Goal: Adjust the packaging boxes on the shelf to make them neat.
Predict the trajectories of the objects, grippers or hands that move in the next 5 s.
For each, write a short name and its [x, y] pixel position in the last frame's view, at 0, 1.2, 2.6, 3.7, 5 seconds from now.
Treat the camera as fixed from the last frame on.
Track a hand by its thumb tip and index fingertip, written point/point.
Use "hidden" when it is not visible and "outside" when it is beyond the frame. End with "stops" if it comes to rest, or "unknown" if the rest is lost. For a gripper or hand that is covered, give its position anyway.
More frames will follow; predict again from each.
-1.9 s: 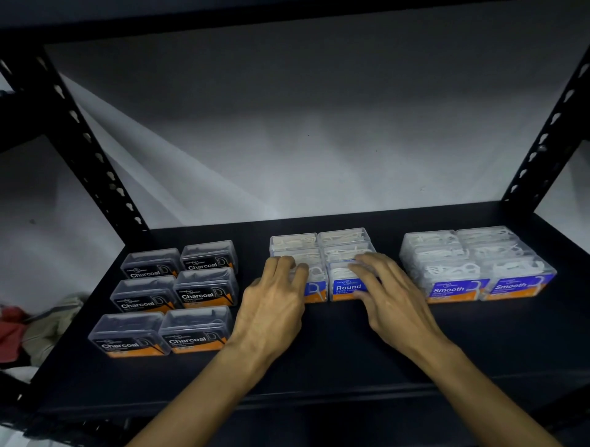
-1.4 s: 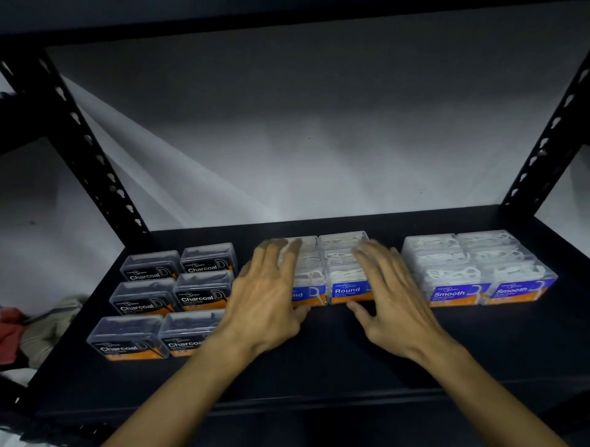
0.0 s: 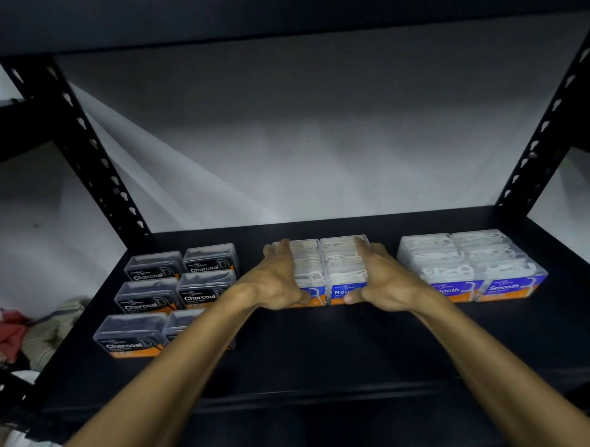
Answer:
blue-label Round floss box: [308, 289] [307, 293] [172, 307] stops
black-label Charcoal floss box: [154, 266] [154, 266] [154, 266] [150, 265] [78, 267]
black-label Charcoal floss box: [211, 259] [211, 259] [211, 259] [203, 259] [157, 259]
left hand: [310, 299]/[287, 237] [316, 305]/[289, 233] [153, 260]/[161, 238] [159, 260]/[174, 246] [152, 291]/[160, 265]
right hand: [342, 297]/[350, 235] [343, 303]/[349, 230] [213, 248]/[214, 230] [215, 259]/[215, 240] [201, 291]/[197, 268]

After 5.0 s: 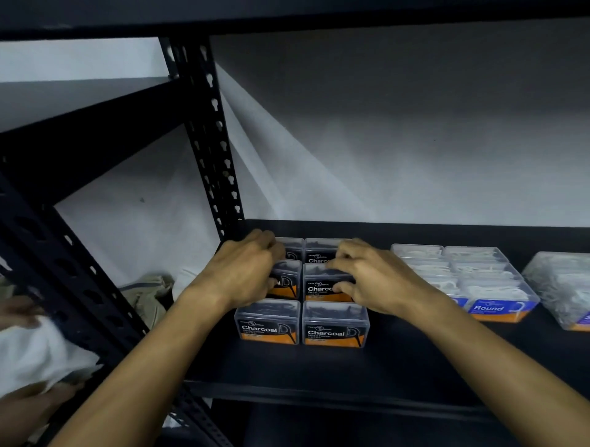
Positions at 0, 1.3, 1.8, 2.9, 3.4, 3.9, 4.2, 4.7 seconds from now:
black-label Charcoal floss box: [267, 323] [267, 323] [267, 323] [267, 323] [276, 316] [279, 292] stops
black-label Charcoal floss box: [335, 325] [335, 325] [335, 325] [335, 325] [327, 321] [327, 302] [328, 297] [327, 291]
black-label Charcoal floss box: [282, 280] [283, 273] [284, 273] [279, 268] stops
black-label Charcoal floss box: [325, 282] [324, 272] [324, 272] [329, 269] stops
left hand: [279, 277]/[284, 252] [283, 270]/[285, 245] [282, 268]/[288, 244] [291, 290]/[280, 274] [265, 343]/[271, 292] [264, 319]/[270, 274] [266, 313]/[270, 273] [267, 313]/[270, 273]
right hand: [330, 283]/[321, 259] [334, 281]/[332, 262] [333, 278]/[330, 259] [343, 280]/[340, 269] [334, 341]/[334, 297] [337, 319]/[337, 285] [339, 313]/[339, 283] [335, 307]/[335, 276]

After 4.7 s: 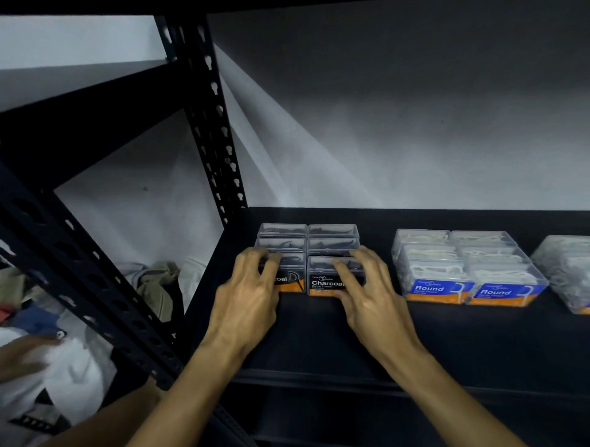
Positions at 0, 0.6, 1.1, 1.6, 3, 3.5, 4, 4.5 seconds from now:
left hand: [271, 299]/[274, 259] [279, 299]/[274, 259] [290, 298]/[276, 238] [277, 293]/[289, 208] [286, 298]/[286, 201] [283, 287]/[243, 219] [280, 289]/[264, 233] [281, 286]/[260, 233]
right hand: [340, 293]/[340, 262] [338, 293]/[339, 259] [331, 297]/[340, 255] [326, 294]/[324, 210] [325, 292]/[330, 196] [331, 299]/[360, 229] [330, 287]/[344, 236] [333, 286]/[348, 236]

